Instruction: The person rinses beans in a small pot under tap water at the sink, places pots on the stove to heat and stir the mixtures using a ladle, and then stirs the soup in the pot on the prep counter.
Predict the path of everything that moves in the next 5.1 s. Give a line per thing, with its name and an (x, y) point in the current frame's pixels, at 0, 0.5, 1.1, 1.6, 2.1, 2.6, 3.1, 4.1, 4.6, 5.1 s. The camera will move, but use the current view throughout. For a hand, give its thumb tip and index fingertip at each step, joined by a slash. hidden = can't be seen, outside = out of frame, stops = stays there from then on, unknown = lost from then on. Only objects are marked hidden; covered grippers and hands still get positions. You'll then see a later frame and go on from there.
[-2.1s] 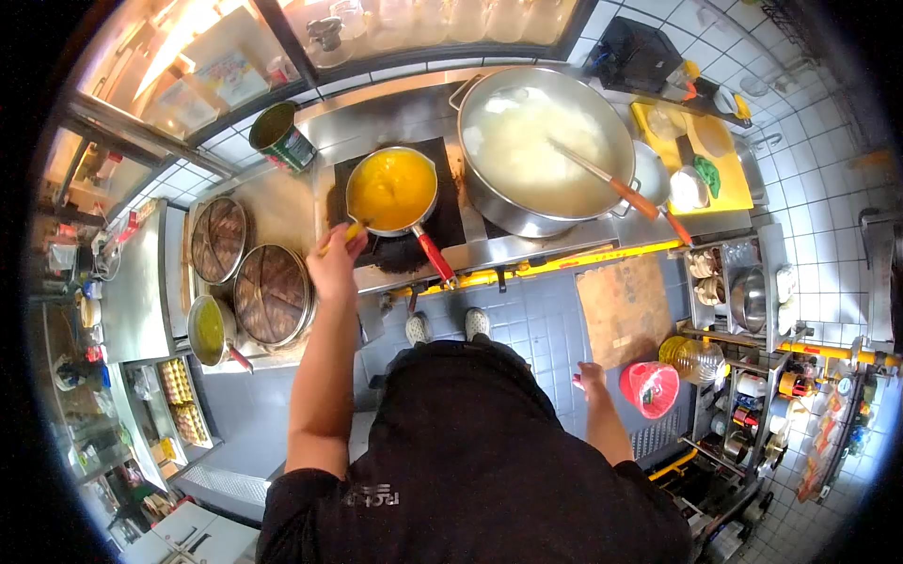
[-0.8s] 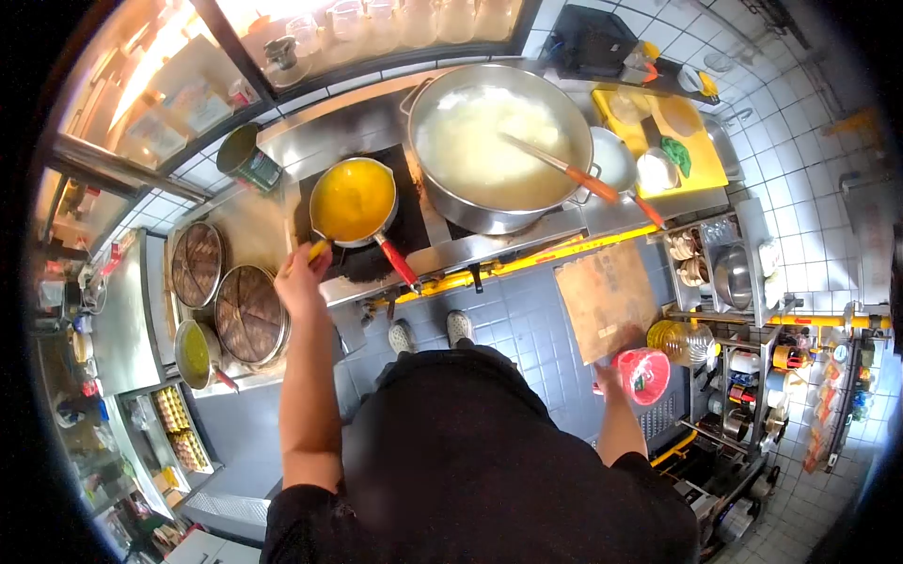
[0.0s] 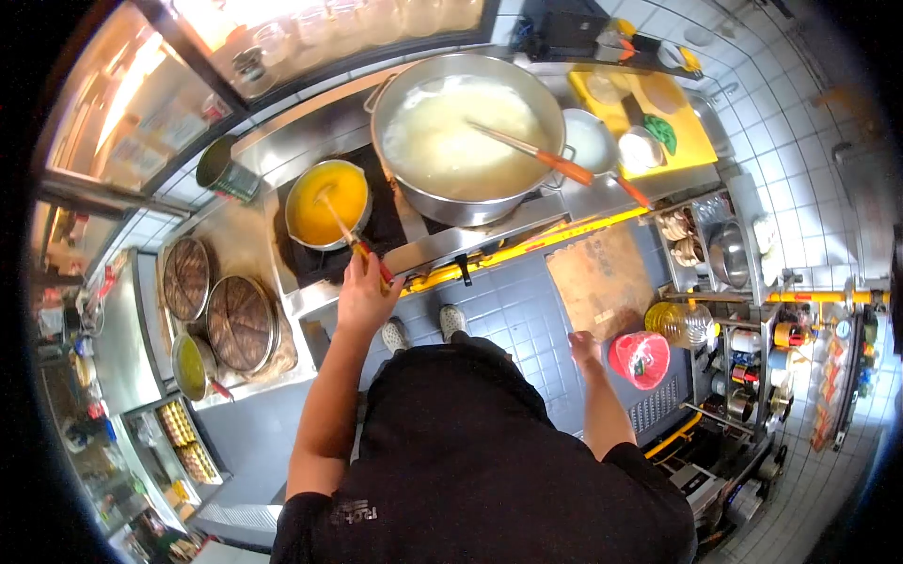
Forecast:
large steel ladle with wooden handle: (526, 148) (526, 148) (526, 148) (526, 148) (437, 135) (436, 192) (483, 191) (436, 172) (447, 194) (460, 204)
left hand: (399, 282)/(375, 256) (455, 297)/(447, 261) (476, 295)/(475, 259) (596, 209)/(613, 184) (477, 149)/(470, 137) (483, 208)/(474, 207) (524, 222)/(516, 221) (503, 269)/(472, 249) (499, 302)/(491, 263) (520, 302)/(508, 272)
right hand: (570, 335)/(574, 335) (568, 338)/(574, 334) (574, 377)/(578, 379) (642, 262)/(649, 254) (667, 211)/(671, 202) (660, 221)/(664, 212) (664, 215)/(668, 206) (659, 208)/(662, 199) (660, 211)/(663, 203) (660, 217)/(664, 207)

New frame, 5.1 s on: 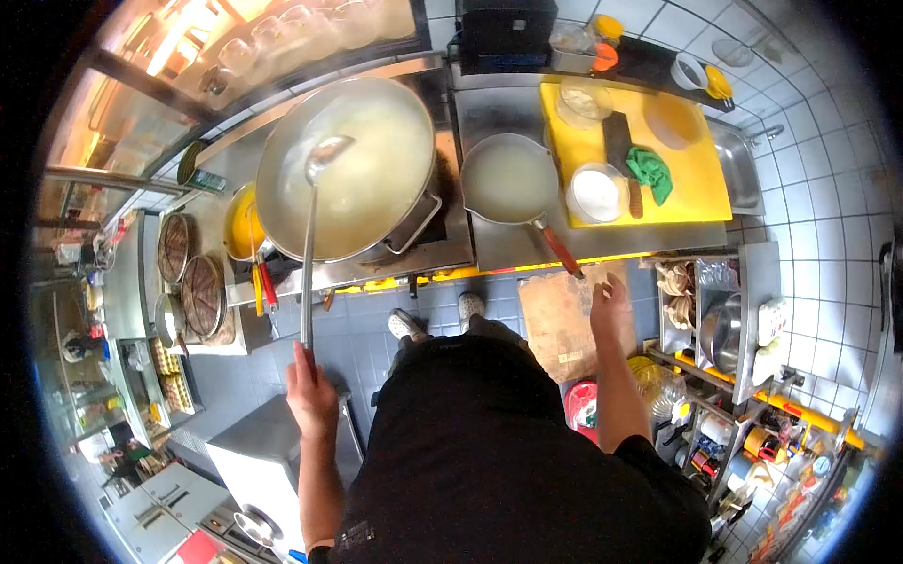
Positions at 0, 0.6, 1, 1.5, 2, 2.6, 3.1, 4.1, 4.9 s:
large steel ladle with wooden handle: (309, 254) (458, 234) (466, 238) (479, 237) (360, 228) (336, 234) (350, 226) stops
left hand: (313, 367)/(296, 341) (427, 336)/(425, 306) (445, 314)/(441, 297) (441, 308)/(449, 299) (321, 347)/(335, 319) (322, 309)/(337, 292) (288, 358)/(298, 351) (184, 338)/(184, 345) (187, 341)/(187, 342)
right hand: (597, 287)/(610, 275) (602, 306)/(614, 296) (607, 322)/(618, 314) (607, 317)/(618, 308) (601, 307)/(612, 296) (584, 307)/(595, 294) (498, 333)/(502, 344) (266, 290)/(264, 288) (267, 291)/(266, 285)

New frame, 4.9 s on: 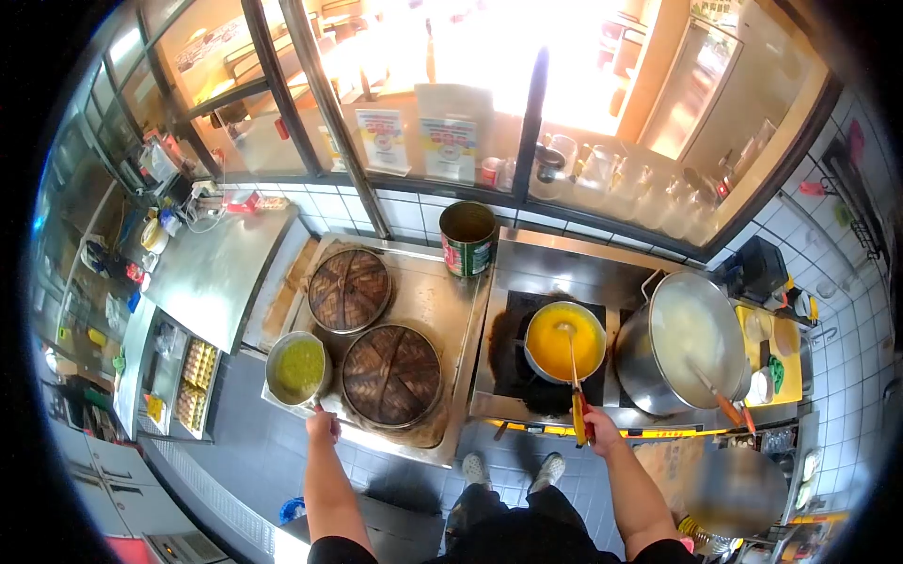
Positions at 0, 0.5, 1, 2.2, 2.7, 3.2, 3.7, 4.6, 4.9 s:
red-handled saucepan of yellow soup: (566, 343) (561, 342) (563, 342) (572, 353) (571, 347) (572, 347) (571, 351) (640, 459) (669, 483)
red-handled saucepan of green beans: (299, 369) (296, 371) (287, 375) (458, 360) (464, 356) (458, 363) (470, 363) (551, 349) (570, 345)
left hand: (332, 411)/(329, 412) (317, 418)/(320, 427) (307, 438)/(307, 442) (412, 435)/(407, 435) (415, 430)/(410, 430) (410, 435)/(404, 437) (421, 435)/(415, 436) (501, 407)/(491, 406) (526, 403)/(518, 402)
right hand: (583, 418)/(574, 411) (579, 411)/(574, 409) (574, 409)/(572, 412) (571, 418)/(570, 422) (567, 415)/(566, 419) (562, 414)/(562, 417) (564, 419)/(563, 422) (608, 524)/(605, 522) (629, 543)/(626, 538)

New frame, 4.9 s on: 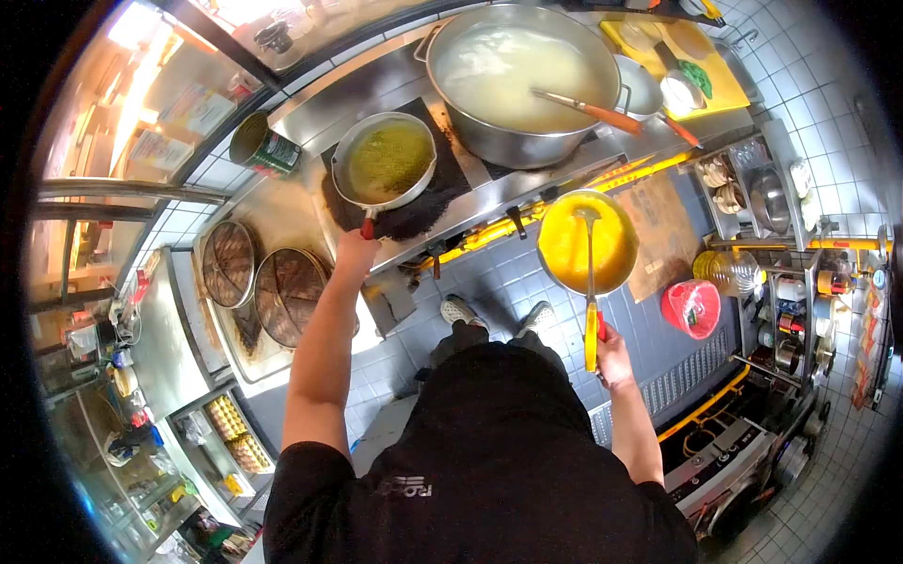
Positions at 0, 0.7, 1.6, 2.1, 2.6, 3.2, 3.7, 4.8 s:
red-handled saucepan of yellow soup: (587, 243) (651, 255) (749, 256) (772, 185) (756, 104) (746, 76) stops
red-handled saucepan of green beans: (384, 161) (392, 158) (426, 161) (426, 161) hidden hidden hidden hidden
cleaver with wooden handle: (666, 56) (666, 56) (666, 56) (666, 56) (666, 56) (666, 60) (696, 68) (647, 28)
left hand: (378, 242)/(370, 246) (381, 233)/(356, 224) (664, 274)/(671, 245) (734, 180)/(735, 161) (748, 125)/(748, 109) (713, 106)/(705, 86) (740, 93)/(725, 83) (693, 62)/(682, 51)
right hand: (589, 334)/(585, 328) (640, 340)/(636, 335) (729, 324)/(724, 320) (768, 238)/(763, 235) (760, 148)/(756, 146) (757, 114)/(756, 114) (755, 115)/(752, 116) (751, 110)/(745, 108)

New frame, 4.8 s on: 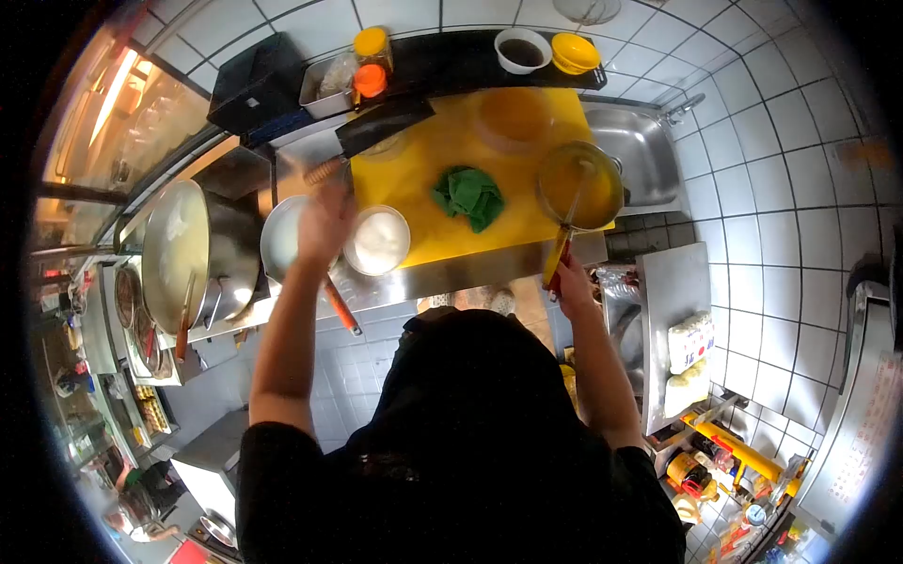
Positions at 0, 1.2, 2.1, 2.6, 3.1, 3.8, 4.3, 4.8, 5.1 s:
small yellow-handled ladle: (567, 226) (542, 216) (531, 246) (507, 239) (381, 271) (375, 268) (371, 273) (351, 271) (355, 267)
left hand: (359, 209)/(348, 191) (554, 268)/(563, 253) (535, 303)/(547, 293) (522, 306)/(526, 288) (410, 316)/(408, 297) (386, 309)/(384, 297) (387, 309)/(386, 296) (366, 306)/(365, 293) (362, 311)/(362, 294)

